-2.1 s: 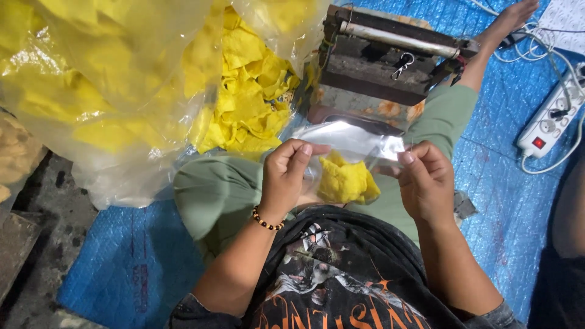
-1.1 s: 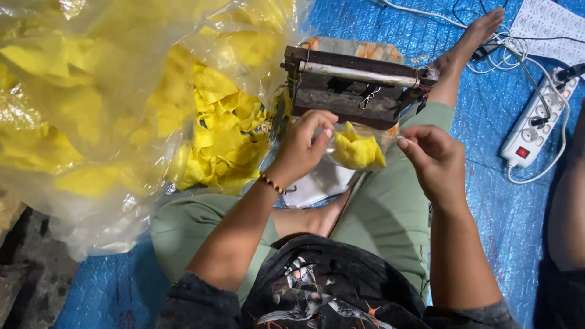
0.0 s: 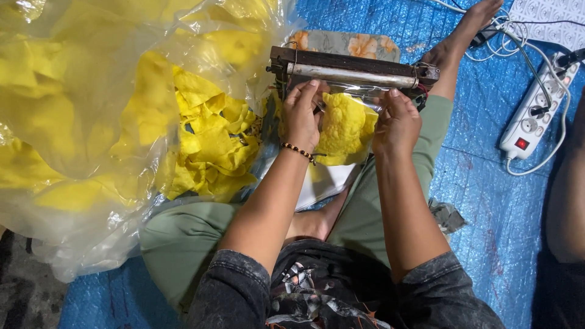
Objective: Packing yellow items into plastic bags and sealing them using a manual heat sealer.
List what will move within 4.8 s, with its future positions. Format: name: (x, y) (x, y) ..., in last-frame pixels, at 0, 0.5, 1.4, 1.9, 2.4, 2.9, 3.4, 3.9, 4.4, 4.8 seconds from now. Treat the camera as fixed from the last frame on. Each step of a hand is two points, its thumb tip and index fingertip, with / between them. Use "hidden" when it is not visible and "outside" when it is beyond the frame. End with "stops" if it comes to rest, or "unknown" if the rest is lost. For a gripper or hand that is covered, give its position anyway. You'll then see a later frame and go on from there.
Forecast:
clear plastic bag filled with yellow chips: (346, 122) (343, 143) (270, 277) (264, 313) (398, 170) hidden hidden hidden hidden hidden
small clear plastic bag: hidden hidden hidden hidden hidden (315, 179) (315, 179) (291, 198) (298, 247) (257, 251)
left hand: (316, 80)/(317, 82) (311, 114)/(313, 114) (217, 281)/(224, 248) outside/(238, 306) (214, 259)/(233, 217) (306, 198)/(299, 176) (299, 199)/(293, 178) (265, 209)/(257, 185) (293, 275)/(283, 217) (240, 252)/(238, 241)
right hand: (397, 92)/(397, 94) (397, 116)/(397, 111) (292, 282)/(291, 238) (298, 318)/(309, 302) (442, 176)/(431, 167) (452, 189)/(452, 180) (419, 246)/(427, 237) (437, 207)/(437, 201) (317, 234)/(319, 234) (329, 191)/(330, 191)

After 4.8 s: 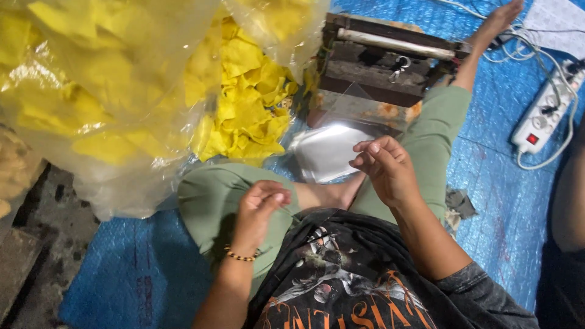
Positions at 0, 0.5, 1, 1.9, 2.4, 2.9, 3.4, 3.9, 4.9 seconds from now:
small clear plastic bag: (297, 196) (242, 211) (244, 188) (324, 191) (329, 193) (304, 198) (274, 205) (243, 173) (309, 197)
flat square yellow chip: hidden hidden hidden (329, 178) (326, 175) (308, 204) (283, 219) (246, 182) (312, 195)
bumpy yellow chip: hidden hidden hidden hidden hidden hidden hidden (267, 114) (335, 157)
left hand: (281, 195)/(279, 185) (231, 200)/(229, 187) (229, 199)/(232, 193) (301, 177)/(312, 164) (312, 185)/(321, 161) (312, 221)/(292, 170) (273, 243)/(274, 214) (242, 201)/(232, 183) (302, 202)/(303, 176)
right hand: (375, 144)/(375, 145) (276, 139)/(272, 128) (259, 110)/(261, 105) (372, 182)/(372, 174) (340, 181)/(342, 172) (321, 202)/(330, 204) (286, 129)/(278, 106) (284, 121)/(278, 109) (361, 150)/(352, 138)

